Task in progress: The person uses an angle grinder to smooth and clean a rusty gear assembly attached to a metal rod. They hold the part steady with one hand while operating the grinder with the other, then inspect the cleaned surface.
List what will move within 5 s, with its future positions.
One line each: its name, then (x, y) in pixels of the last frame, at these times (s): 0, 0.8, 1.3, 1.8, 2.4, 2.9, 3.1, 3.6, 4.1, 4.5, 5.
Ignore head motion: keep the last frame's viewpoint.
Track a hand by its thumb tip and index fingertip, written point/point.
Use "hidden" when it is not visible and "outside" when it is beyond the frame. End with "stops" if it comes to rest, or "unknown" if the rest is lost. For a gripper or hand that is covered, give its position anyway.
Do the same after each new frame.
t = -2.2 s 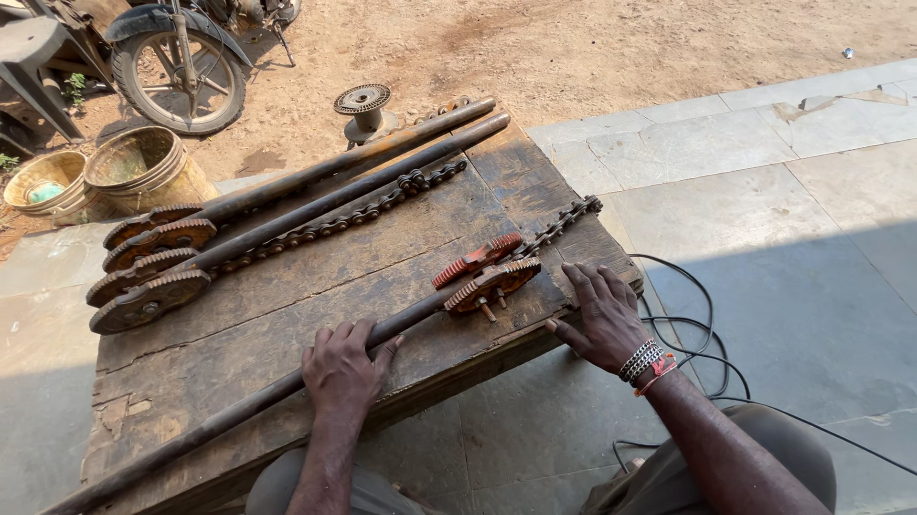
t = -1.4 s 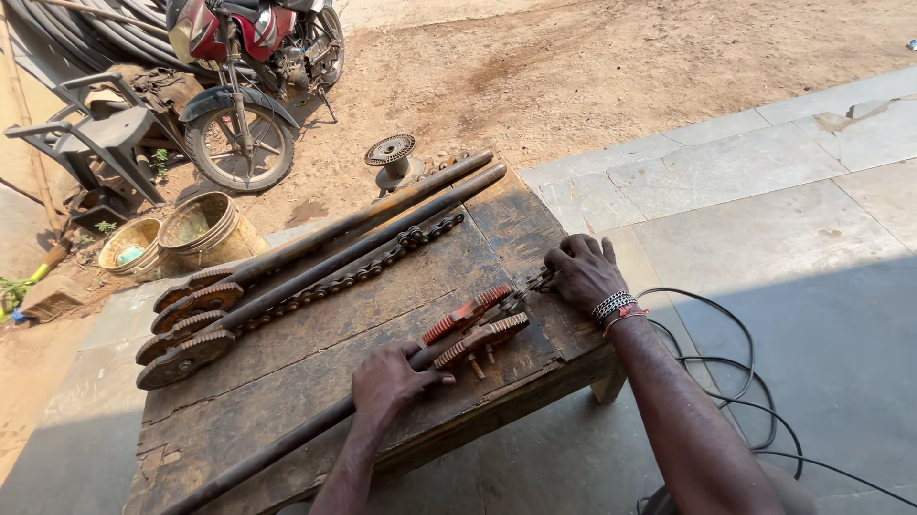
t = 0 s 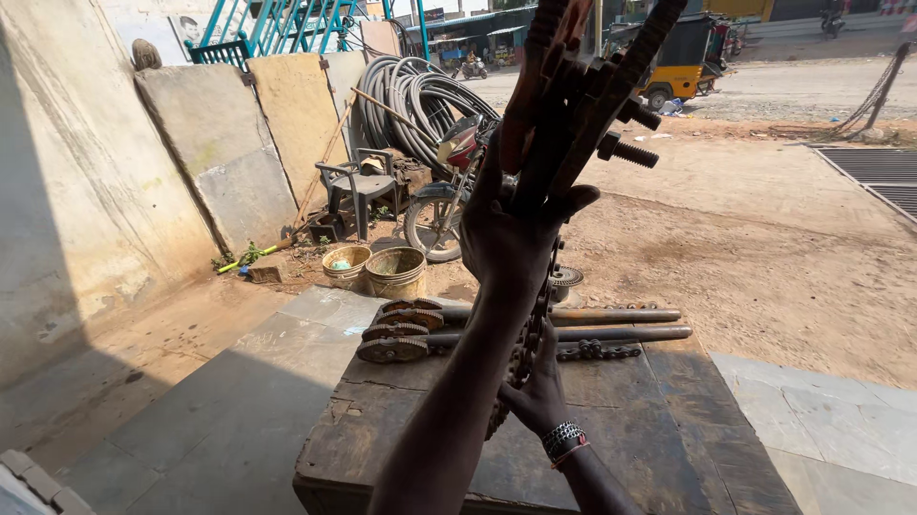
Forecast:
chain pipe wrench with red toothed jaws: (533, 186) (425, 155) (304, 165) (415, 372) (617, 471) (621, 463) (622, 462) (618, 449) (633, 460) (647, 461) (644, 457)
left hand: (597, 198)/(505, 128) (387, 19)/outside (281, 48)/(290, 56) (304, 342)/(317, 337) (516, 429)/(526, 441) (570, 440)/(541, 410) (596, 482)/(559, 417) (587, 488)/(557, 412) (584, 495)/(564, 414) (718, 445)/(687, 384) (681, 413)/(666, 378)
right hand: (489, 376)/(534, 314) (426, 377)/(430, 369) (416, 395)/(423, 379) (696, 448)/(678, 424) outside outside (896, 437)/(897, 435) (778, 459)/(823, 436) (808, 486)/(857, 488) (796, 509)/(805, 481) (840, 470)/(863, 488)

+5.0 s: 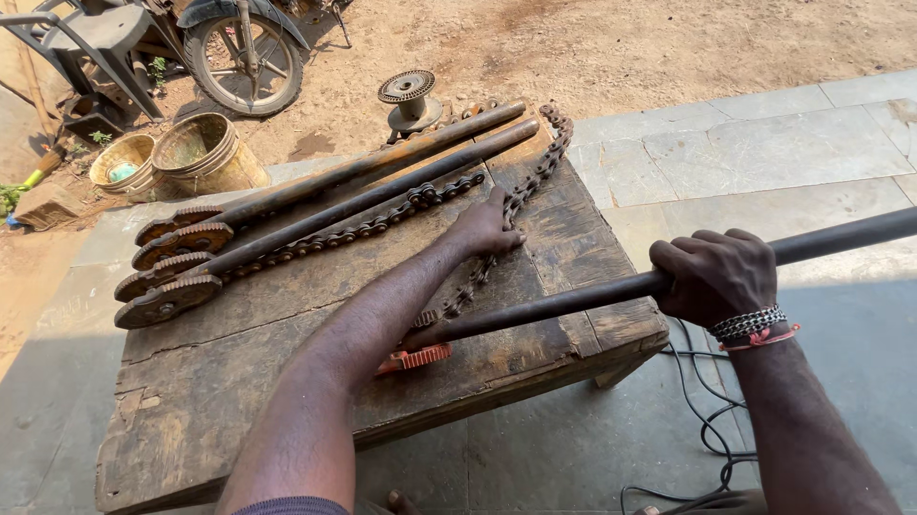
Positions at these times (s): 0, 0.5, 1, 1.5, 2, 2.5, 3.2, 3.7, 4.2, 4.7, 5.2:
chain pipe wrench with red toothed jaws: (456, 328) (472, 357) (482, 302) (484, 297) (490, 284) (510, 295) (505, 309) stops
left hand: (515, 237)/(497, 200) (376, 271)/(360, 227) (236, 371)/(205, 333) (347, 348)/(339, 329) (419, 340)/(383, 273) (458, 348)/(413, 298) (399, 370)/(344, 319) (355, 385)/(320, 345) (489, 397)/(464, 332) (425, 392)/(386, 337) (400, 378)/(383, 337)
right hand: (651, 258)/(672, 269) (721, 270)/(755, 290) (682, 283)/(704, 264) (683, 283)/(689, 265) (669, 245)/(671, 210) (640, 244)/(658, 205) (701, 321)/(743, 244) (910, 450)/outside outside outside outside

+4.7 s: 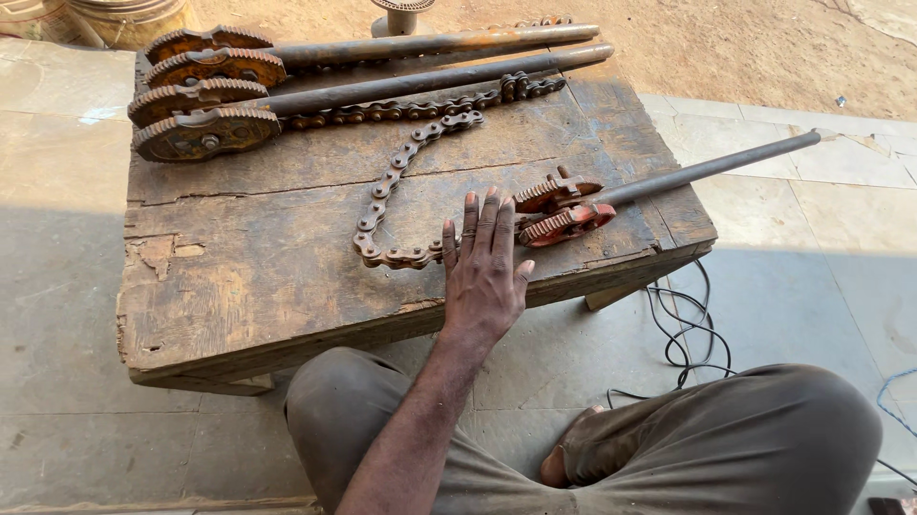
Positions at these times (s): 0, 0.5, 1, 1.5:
left hand: (530, 261)/(505, 199) (523, 238)/(497, 201) (553, 214)/(514, 179) (594, 243)/(587, 221)
right hand: (825, 398)/(801, 390) outside/(900, 357) (657, 245)/(681, 213) (636, 229)/(654, 197)

